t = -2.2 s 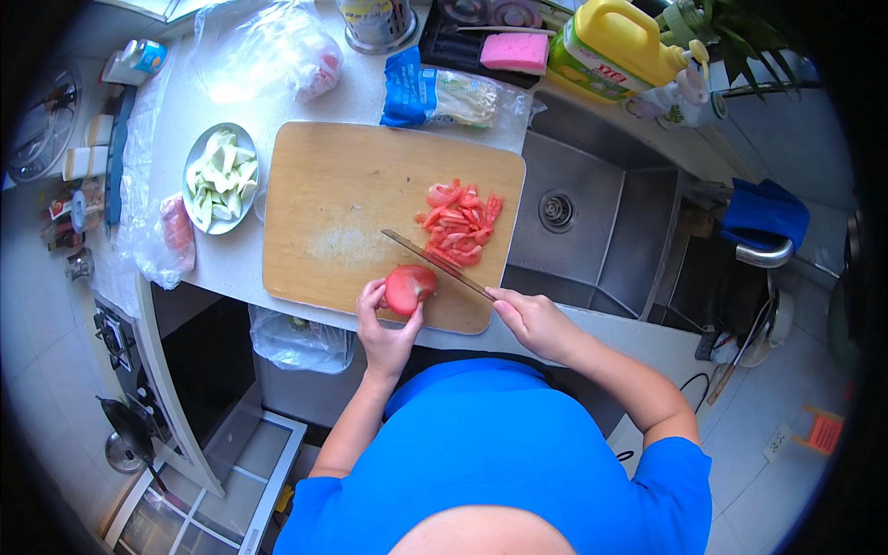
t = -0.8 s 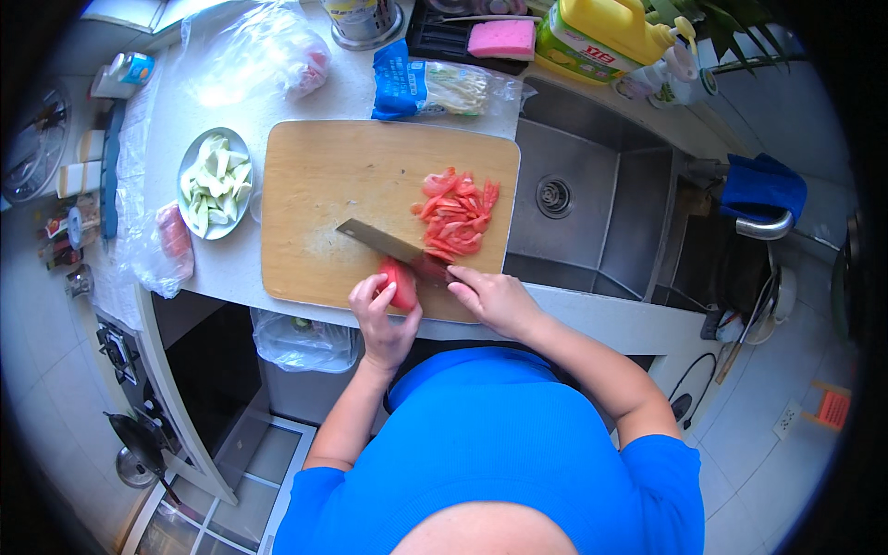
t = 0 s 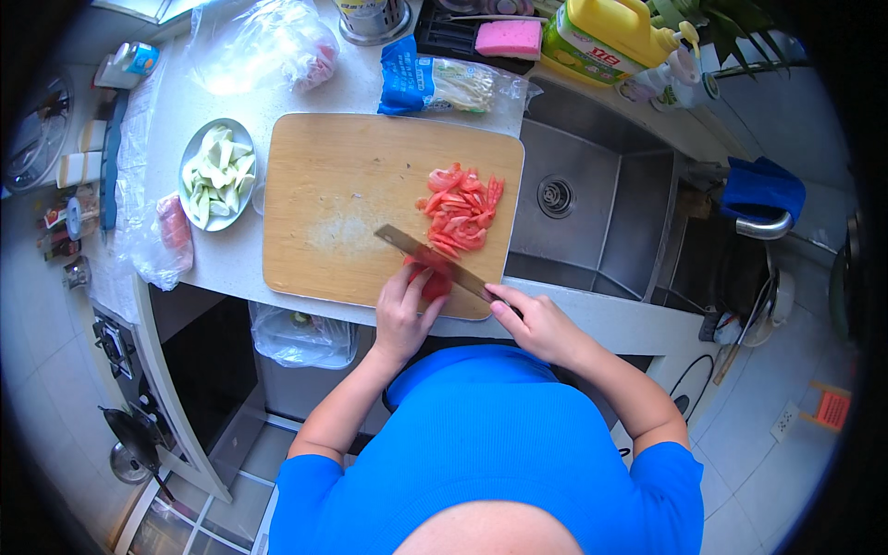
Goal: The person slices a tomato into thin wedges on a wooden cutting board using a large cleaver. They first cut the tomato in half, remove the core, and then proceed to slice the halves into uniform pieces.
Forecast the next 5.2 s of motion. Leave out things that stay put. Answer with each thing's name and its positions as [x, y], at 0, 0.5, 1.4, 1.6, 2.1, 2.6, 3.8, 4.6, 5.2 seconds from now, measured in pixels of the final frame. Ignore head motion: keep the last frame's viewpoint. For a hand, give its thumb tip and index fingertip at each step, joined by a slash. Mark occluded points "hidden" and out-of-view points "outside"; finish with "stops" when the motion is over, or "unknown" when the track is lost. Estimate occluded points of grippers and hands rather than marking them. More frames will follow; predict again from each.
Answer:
large cleaver with black handle: [437, 262] [437, 270] [432, 239] [433, 275] [390, 247] [435, 223] [431, 227] [439, 280] [421, 264]
red tomato half: [429, 279] [431, 273] [428, 273] [426, 273] [428, 276] [430, 273] [400, 283] [421, 279] [428, 277]
left hand: [442, 297]/[427, 271] [438, 297]/[427, 274] [433, 301]/[430, 274] [432, 300]/[424, 271] [434, 297]/[425, 273] [447, 293]/[417, 255] [380, 270]/[398, 263] [430, 299]/[405, 262] [435, 300]/[416, 276]
right hand: [490, 308]/[489, 287] [494, 303]/[495, 296] [486, 282]/[483, 274] [492, 308]/[492, 298] [446, 281]/[450, 271] [485, 268]/[475, 272] [477, 248]/[483, 284] [491, 331]/[494, 305] [461, 310]/[470, 287]

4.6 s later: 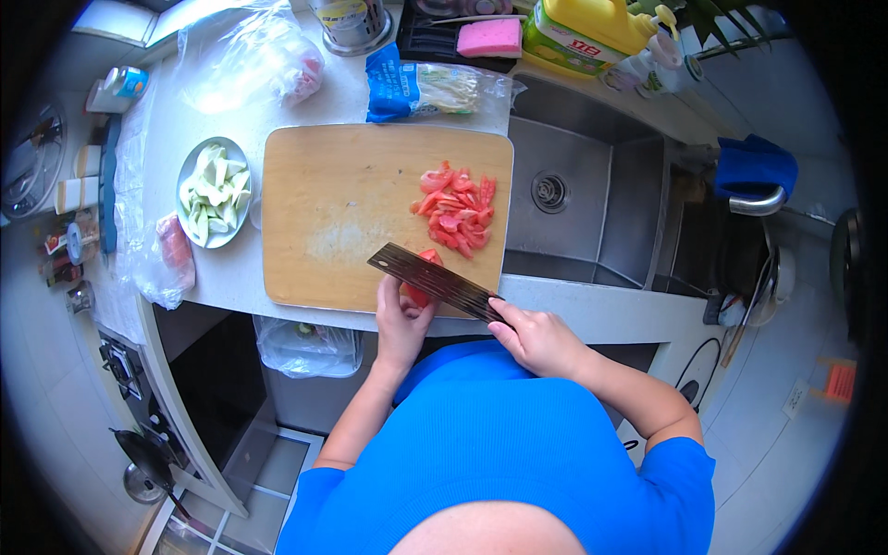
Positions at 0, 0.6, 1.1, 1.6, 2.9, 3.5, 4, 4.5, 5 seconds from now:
large cleaver with black handle: [437, 282] [419, 267] [408, 223] [418, 267] [435, 291] [428, 270] [408, 254] [393, 217] [403, 272]
red tomato half: [420, 282] [427, 280] [423, 279] [424, 279] [408, 274] [407, 282] [400, 274] [404, 286] [393, 290]
left hand: [430, 301]/[403, 267] [436, 302]/[415, 279] [434, 306]/[408, 285] [433, 300]/[411, 280] [419, 279]/[402, 263] [426, 281]/[393, 266] [415, 278]/[384, 256] [419, 296]/[388, 270] [420, 285]/[394, 261]
right hand: [492, 328]/[494, 303] [461, 310]/[469, 286] [455, 268]/[453, 257] [472, 311]/[479, 289] [488, 342]/[494, 310] [474, 316]/[479, 292] [466, 305]/[467, 283] [437, 270]/[437, 255] [449, 320]/[461, 292]

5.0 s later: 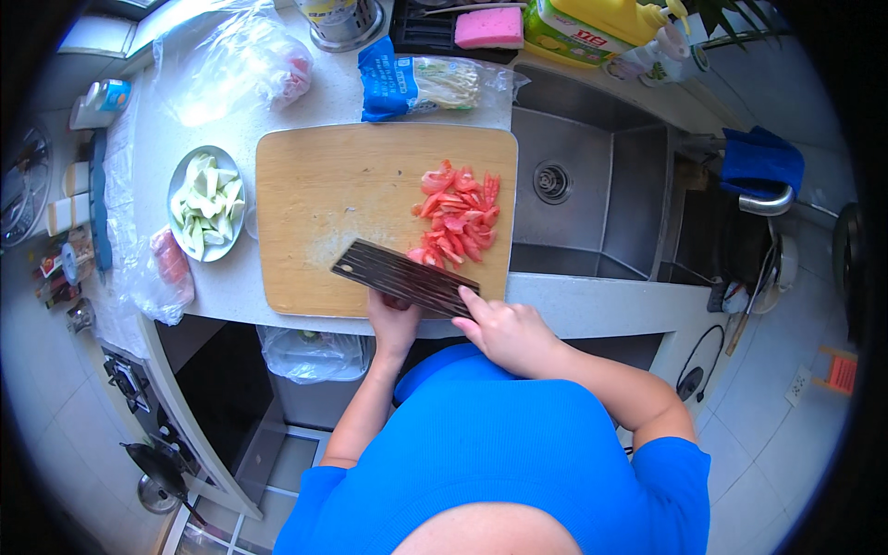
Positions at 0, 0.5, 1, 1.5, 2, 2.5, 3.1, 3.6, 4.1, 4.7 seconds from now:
large cleaver with black handle: [408, 277] [401, 255] [417, 269] [414, 266] [409, 234] [427, 298] [390, 273] [376, 250] [466, 279] [463, 283]
red tomato half: [398, 294] [410, 283] [409, 275] [407, 277] [407, 276] [414, 272] [409, 277] [405, 281] [422, 281] [420, 277]
left hand: [426, 287]/[397, 265] [429, 292]/[398, 269] [424, 285]/[393, 263] [428, 283]/[395, 263] [415, 281]/[388, 274] [412, 281]/[410, 276] [415, 282]/[405, 264] [416, 277]/[403, 272] [422, 279]/[413, 265] [414, 266]/[407, 260]
right hand: [458, 325]/[468, 294] [448, 298]/[454, 278] [478, 315]/[478, 295] [463, 310]/[468, 285] [466, 287]/[461, 270] [478, 350]/[487, 313] [424, 321]/[441, 282] [421, 306]/[436, 272] [507, 333]/[506, 353] [499, 337]/[498, 354]

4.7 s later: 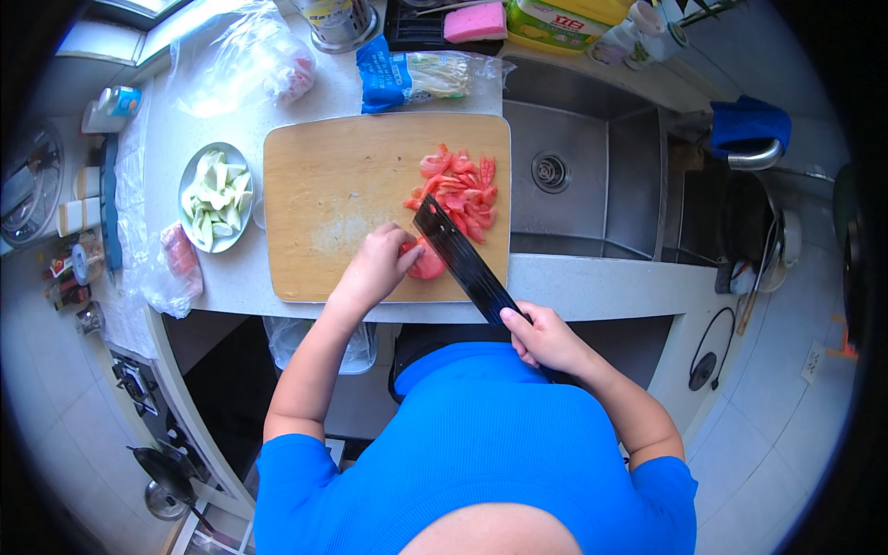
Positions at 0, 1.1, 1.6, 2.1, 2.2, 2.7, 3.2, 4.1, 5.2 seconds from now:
large cleaver with black handle: [465, 261] [458, 253] [458, 247] [452, 248] [451, 248] [459, 254] [457, 248] [426, 231] [407, 261]
red tomato half: [423, 259] [430, 261] [444, 268] [443, 271] [442, 271] [444, 276] hidden hidden [431, 251]
small tomato core piece: hidden hidden hidden hidden hidden [425, 261] [424, 260] [414, 260] [334, 327]
left hand: [417, 248]/[409, 244] [417, 250]/[414, 246] [437, 270]/[427, 254] [429, 268]/[425, 258] [427, 271]/[424, 258] [426, 265]/[421, 263] [418, 254]/[419, 256] [413, 263]/[412, 262] [336, 324]/[330, 327]
right hand: [502, 312]/[503, 331] [496, 308]/[492, 319] [495, 303]/[490, 311] [487, 303]/[484, 312] [488, 302]/[485, 311] [498, 302]/[497, 320] [493, 288]/[494, 312] [458, 274]/[456, 291] [455, 311]/[452, 296]

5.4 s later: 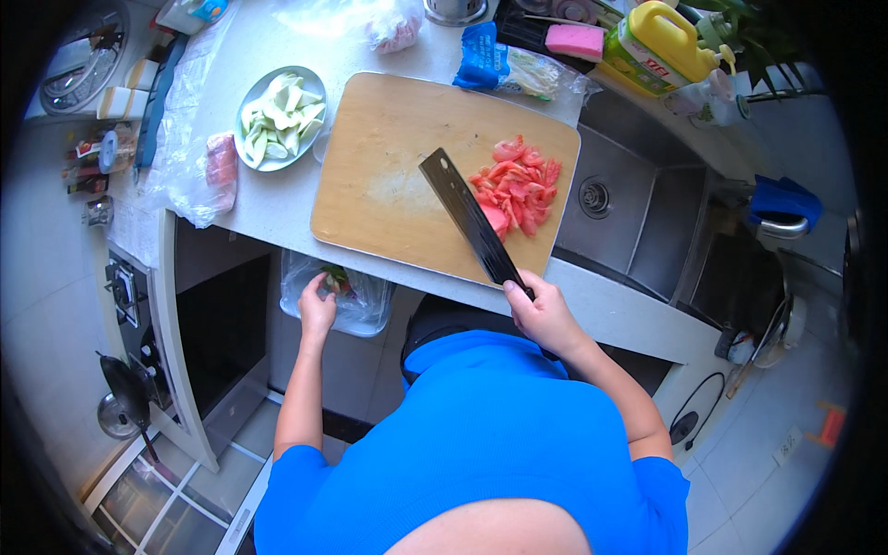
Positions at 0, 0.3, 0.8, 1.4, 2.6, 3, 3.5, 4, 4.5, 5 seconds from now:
large cleaver with black handle: [469, 218] [539, 190] [540, 233] [508, 241] [494, 255] [486, 234] [470, 207] [464, 213] [480, 198] [458, 207]
red tomato half: [491, 223] [491, 223] [472, 238] [479, 249] [478, 229] [474, 236] [464, 233] [465, 233] [475, 225] [474, 224]
left hand: [331, 286]/[326, 280] [478, 268]/[444, 230] [469, 256]/[459, 214] [460, 270]/[473, 225] [473, 250]/[462, 225] [477, 255]/[460, 222] [468, 250]/[450, 222] [469, 251]/[451, 223] [470, 254]/[463, 223] [464, 248]/[456, 218]
right hand: [503, 288]/[496, 281] [545, 292]/[543, 263] [554, 316]/[553, 286] [539, 313]/[537, 281] [533, 316]/[539, 292] [526, 283]/[524, 268] [522, 263]/[517, 250] [509, 267]/[507, 255] [522, 258]/[518, 246] [504, 260]/[503, 253]

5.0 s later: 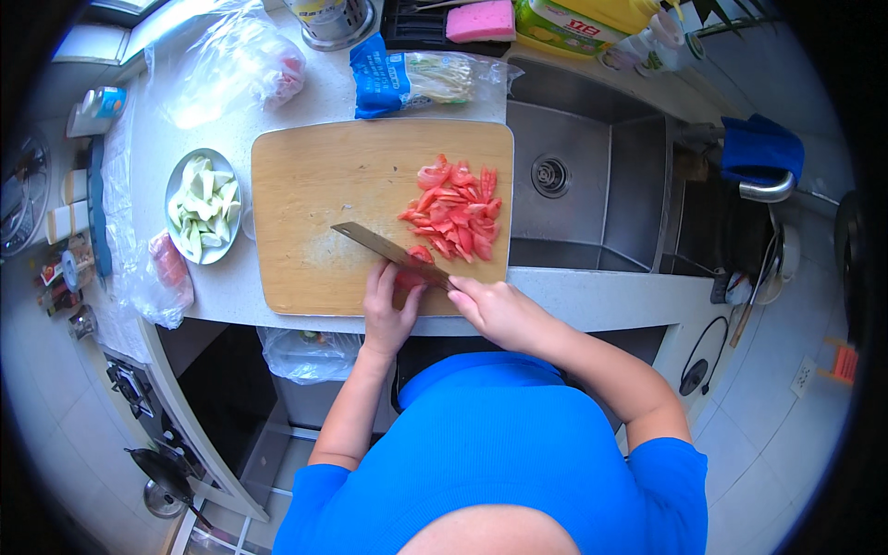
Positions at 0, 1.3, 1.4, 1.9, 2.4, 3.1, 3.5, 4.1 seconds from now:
large cleaver with black handle: [394, 254] [419, 277] [403, 269] [400, 264] [396, 265] [377, 229] [404, 275] [386, 257]
red tomato half: [413, 271] [403, 279] [403, 281] [397, 266] stops
right hand: [453, 299]/[455, 284] [460, 318]/[463, 293] [453, 314]/[457, 290] [466, 317]/[462, 293] [455, 319]/[459, 295] [431, 282]/[433, 264] [468, 328]/[465, 303] [442, 311]/[445, 288]

